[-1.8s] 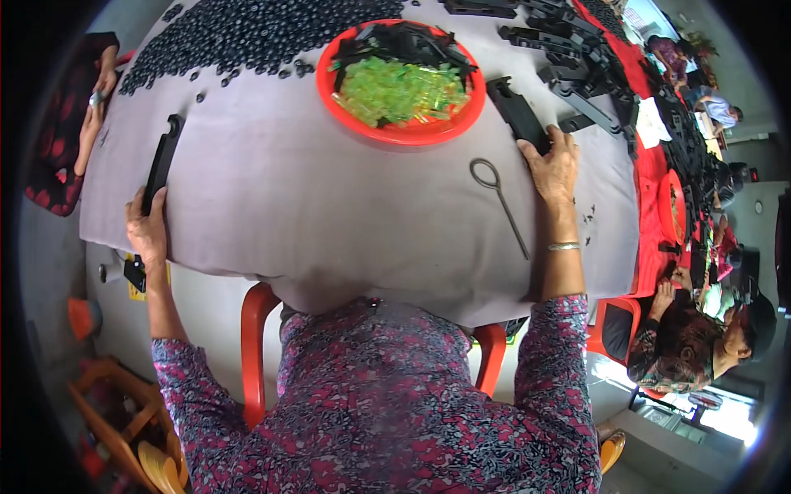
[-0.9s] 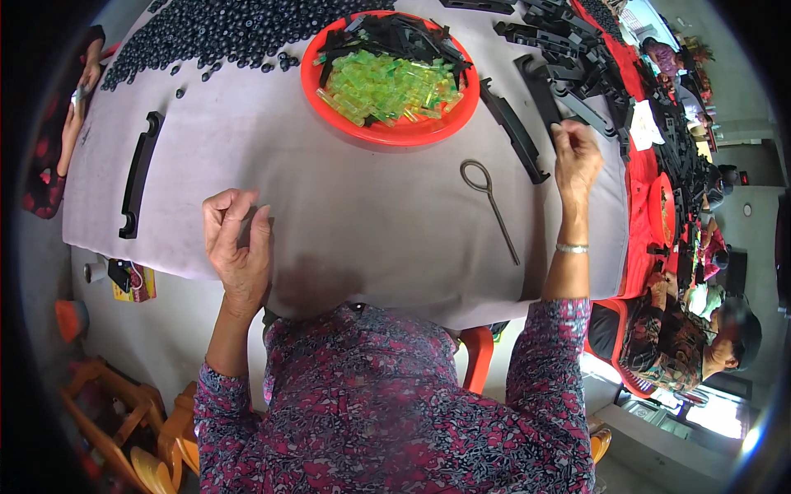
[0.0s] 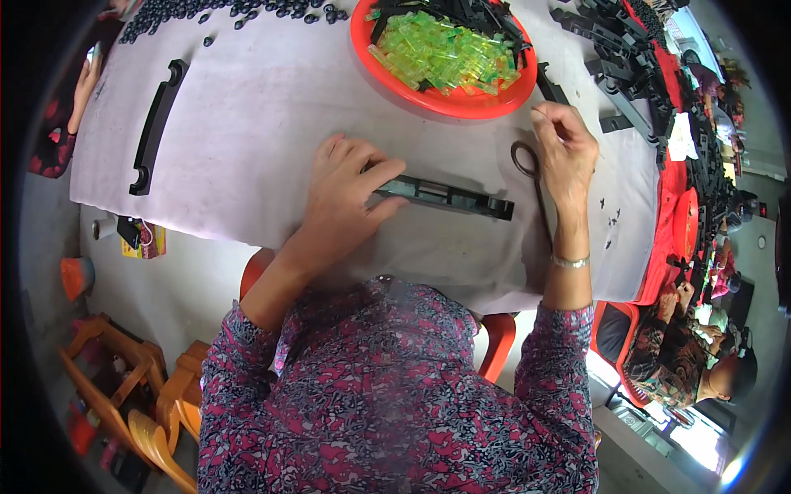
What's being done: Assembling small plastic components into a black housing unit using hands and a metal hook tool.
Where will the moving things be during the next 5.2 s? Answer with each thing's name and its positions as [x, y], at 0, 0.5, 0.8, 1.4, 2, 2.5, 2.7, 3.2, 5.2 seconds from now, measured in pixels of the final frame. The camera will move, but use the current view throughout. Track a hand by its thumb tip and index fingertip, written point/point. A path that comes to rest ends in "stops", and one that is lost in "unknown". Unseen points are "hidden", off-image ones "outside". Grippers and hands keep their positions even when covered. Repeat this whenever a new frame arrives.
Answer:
small green translucent vial: hidden [487, 84] [490, 121] [432, 189] [432, 188] [433, 194] [434, 193] [431, 196] [431, 200]
left hand: [395, 202]/[397, 168] [395, 202]/[399, 172] [399, 205]/[400, 176] [403, 205]/[400, 174] [401, 207]/[398, 176] [398, 210]/[404, 182] [401, 210]/[408, 185] [405, 208]/[404, 190] [418, 222]/[419, 200]
right hand: [530, 117]/[531, 111] [483, 89]/[489, 80] [498, 132]/[497, 122] [459, 204]/[449, 193] [451, 192]/[451, 179] [447, 198]/[442, 186] [446, 195]/[426, 178] [433, 196]/[419, 172] [455, 201]/[456, 194]

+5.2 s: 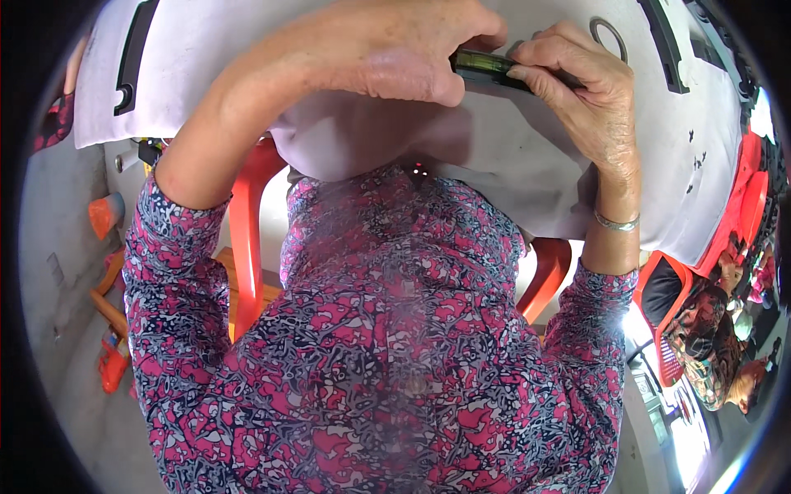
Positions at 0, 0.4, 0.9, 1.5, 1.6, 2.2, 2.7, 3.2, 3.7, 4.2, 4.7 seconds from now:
metal hook tool with loop handle: [615, 43] [615, 43] [615, 43] [622, 82] [619, 73] [704, 125] [589, 29] [597, 49] [621, 76] [617, 67] [612, 69]
small green translucent vial: [482, 62] [473, 61] [469, 60] [465, 59] [467, 60] [471, 60] [471, 56] [466, 61] [462, 63] [464, 64] [468, 67]
left hand: [459, 83]/[463, 59] [456, 92]/[493, 55] [462, 91]/[496, 44] [435, 91]/[470, 26] [439, 88]/[471, 31] [450, 83]/[460, 48] [450, 83]/[465, 43] [458, 81]/[483, 41] [461, 87]/[463, 51] [461, 91]/[463, 53] [459, 93]/[474, 49]
right hand: [517, 73]/[519, 62] [510, 71]/[509, 55] [511, 69]/[512, 57] [610, 63]/[622, 54] [608, 58]/[619, 47] [739, 113]/[734, 97] unknown

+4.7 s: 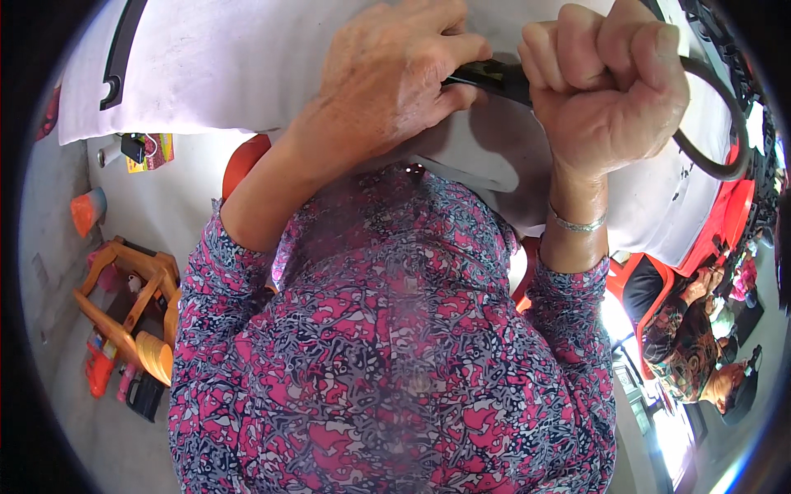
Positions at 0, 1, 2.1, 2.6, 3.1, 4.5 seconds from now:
metal hook tool with loop handle: [624, 99] [699, 83] [618, 67] stops
small black plastic strip: hidden hidden outside hidden outside [510, 74]
left hand: [466, 98]/[484, 56] [463, 86]/[471, 45] [456, 100]/[474, 63] [456, 95]/[474, 50] [535, 21]/outside [470, 94]/[483, 61]

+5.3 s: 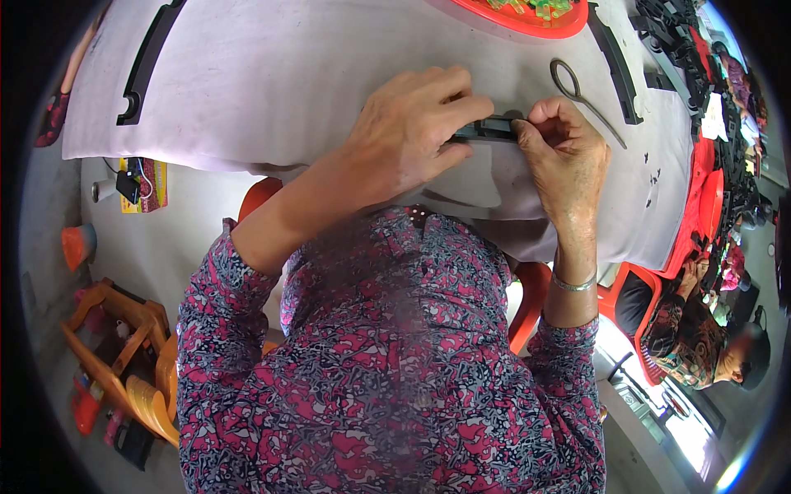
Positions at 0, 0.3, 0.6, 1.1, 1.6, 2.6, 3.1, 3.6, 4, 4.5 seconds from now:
black plastic housing: [472, 130] [480, 126] [485, 126] [486, 123] [482, 125] [501, 125] [508, 126] [501, 128] stops
metal hook tool with loop handle: [585, 101] [585, 101] [585, 101] [585, 101] [585, 101] [585, 101] [575, 99] [621, 107] [655, 129] [646, 131]
small black plastic strip: [492, 119] [489, 117] [491, 118] [485, 118] [476, 120] [490, 114] hidden hidden hidden hidden
left hand: [467, 145]/[483, 116] [458, 147]/[480, 132] [453, 146]/[479, 130] [450, 145]/[475, 127] [452, 150]/[475, 133] [452, 144]/[473, 127] [481, 150]/[507, 139] [476, 159]/[506, 142] [478, 164]/[509, 142] [479, 169]/[510, 146]
right hand: [520, 123]/[529, 120] [523, 123]/[535, 122] [522, 123]/[533, 120] [492, 153]/[497, 132] [494, 154]/[495, 138] [540, 120]/[543, 107] [551, 91]/[570, 74] [621, 83]/[605, 84] [741, 123]/[689, 132] [694, 90]/[668, 136]

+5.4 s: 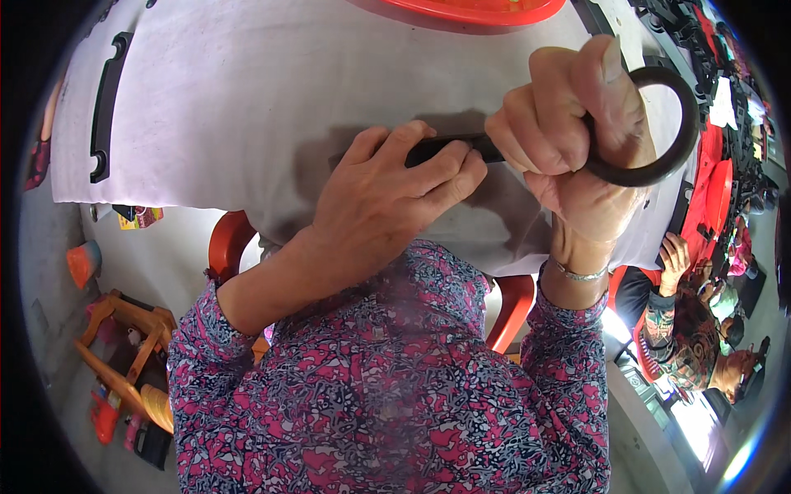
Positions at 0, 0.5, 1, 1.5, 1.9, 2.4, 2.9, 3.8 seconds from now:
metal hook tool with loop handle: [581, 133] [579, 137] [604, 136] [607, 138] [605, 138] [605, 124] [593, 102] [589, 117]
left hand: [435, 190]/[468, 161] [429, 192]/[472, 160] [422, 182]/[471, 153] [414, 185]/[469, 156] [408, 184]/[470, 156] [421, 178]/[472, 150] [418, 164]/[446, 123] [424, 159]/[431, 126]
right hand: [643, 57]/[584, 142] [625, 47]/[583, 143] [649, 79]/[618, 142] [657, 83]/[623, 143] [657, 85]/[623, 146] [661, 77]/[615, 137] [574, 76]/[580, 94] [513, 155]/[505, 120]

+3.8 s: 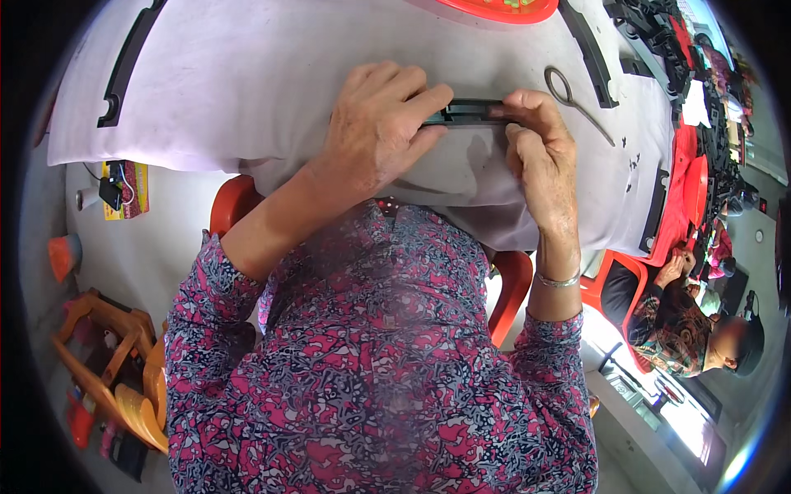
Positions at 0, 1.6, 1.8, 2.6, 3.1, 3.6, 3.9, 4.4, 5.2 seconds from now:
black plastic housing: [455, 112] [415, 106] [411, 103] [199, 54] [137, 52] [143, 49] [140, 56] stops
black plastic housing: [590, 52] [590, 52] [590, 52] [590, 52] [590, 52] [582, 45] [601, 44] [450, 96] [442, 108]
left hand: [437, 130]/[447, 98] [421, 127]/[432, 98] [419, 122]/[435, 100] [196, 83]/[176, 67] [147, 72]/[117, 76] [137, 81]/[108, 79] [189, 57]/[164, 32] [417, 110]/[424, 30] [413, 123]/[421, 86]
right hand: [515, 130]/[507, 100] [444, 146]/[436, 132] [443, 143]/[436, 130] [523, 94]/[526, 92] [511, 105]/[512, 103] [585, 73]/[607, 68] [593, 73]/[613, 72] [501, 133]/[505, 99] [530, 9]/[533, 5]

